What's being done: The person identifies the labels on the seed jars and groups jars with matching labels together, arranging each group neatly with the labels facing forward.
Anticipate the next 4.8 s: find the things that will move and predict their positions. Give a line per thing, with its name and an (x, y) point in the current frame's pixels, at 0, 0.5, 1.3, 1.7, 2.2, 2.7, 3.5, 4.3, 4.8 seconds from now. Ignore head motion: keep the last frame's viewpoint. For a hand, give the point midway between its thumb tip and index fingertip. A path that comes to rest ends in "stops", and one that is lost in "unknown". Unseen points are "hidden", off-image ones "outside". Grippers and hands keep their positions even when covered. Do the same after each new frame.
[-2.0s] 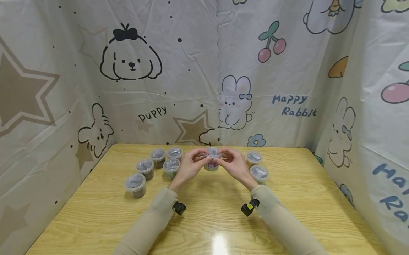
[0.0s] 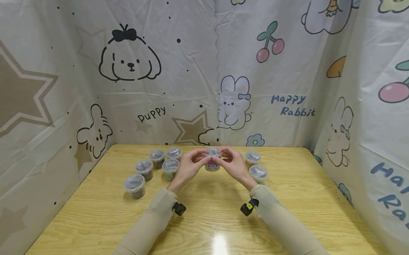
seed jar with purple label: (213, 159) (213, 160) (221, 164) (227, 170) (236, 178) (243, 181) (257, 189) (264, 193) (265, 193)
left hand: (209, 154) (208, 154) (216, 159) (224, 167) (232, 177) (238, 182) (251, 188) (259, 193) (260, 194)
right hand: (216, 155) (217, 155) (225, 159) (232, 166) (242, 176) (251, 179) (263, 187) (271, 189) (271, 190)

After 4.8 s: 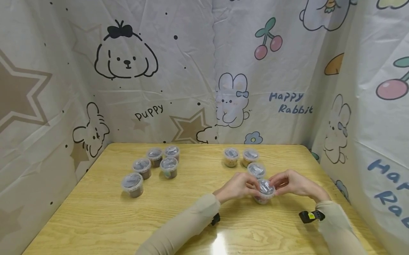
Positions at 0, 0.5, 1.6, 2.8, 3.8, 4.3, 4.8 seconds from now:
left hand: (258, 191) (258, 190) (223, 169) (185, 164) (169, 163) (170, 166) (171, 169)
right hand: (270, 188) (269, 185) (241, 162) (197, 172) (181, 168) (177, 166) (178, 167)

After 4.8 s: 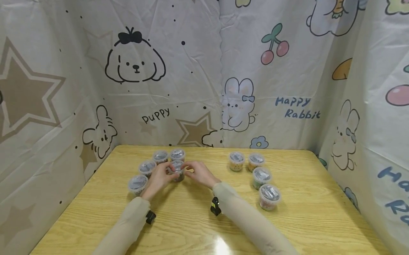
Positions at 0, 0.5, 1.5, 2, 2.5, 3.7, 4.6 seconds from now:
seed jar with teal label: (176, 171) (184, 172) (201, 171) (205, 169) (208, 169) (209, 169) (208, 165)
left hand: (177, 172) (183, 173) (199, 170) (202, 167) (204, 166) (204, 164) (205, 162)
right hand: (183, 170) (187, 171) (207, 169) (209, 167) (213, 166) (214, 166) (212, 162)

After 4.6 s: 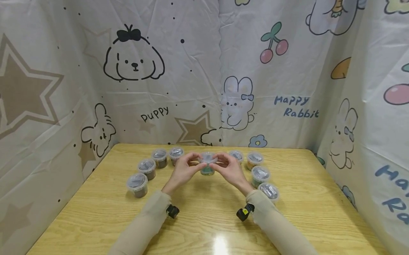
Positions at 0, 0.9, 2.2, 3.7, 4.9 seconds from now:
seed jar with teal label: (207, 164) (206, 165) (209, 165) (216, 164) (227, 168)
left hand: (204, 160) (203, 160) (205, 159) (214, 161) (224, 167)
right hand: (211, 160) (212, 161) (215, 160) (220, 163) (232, 167)

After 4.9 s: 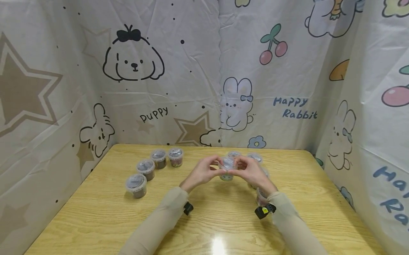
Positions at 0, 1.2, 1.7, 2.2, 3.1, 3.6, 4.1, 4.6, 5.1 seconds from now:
seed jar with teal label: (227, 169) (237, 177) (237, 177) (236, 176) stops
left hand: (223, 168) (233, 178) (233, 179) (234, 177) (234, 176) (222, 169) (204, 164) (186, 158) (175, 156)
right hand: (231, 168) (240, 180) (239, 180) (240, 179) (239, 177) (226, 169) (211, 167) (197, 163) (190, 159)

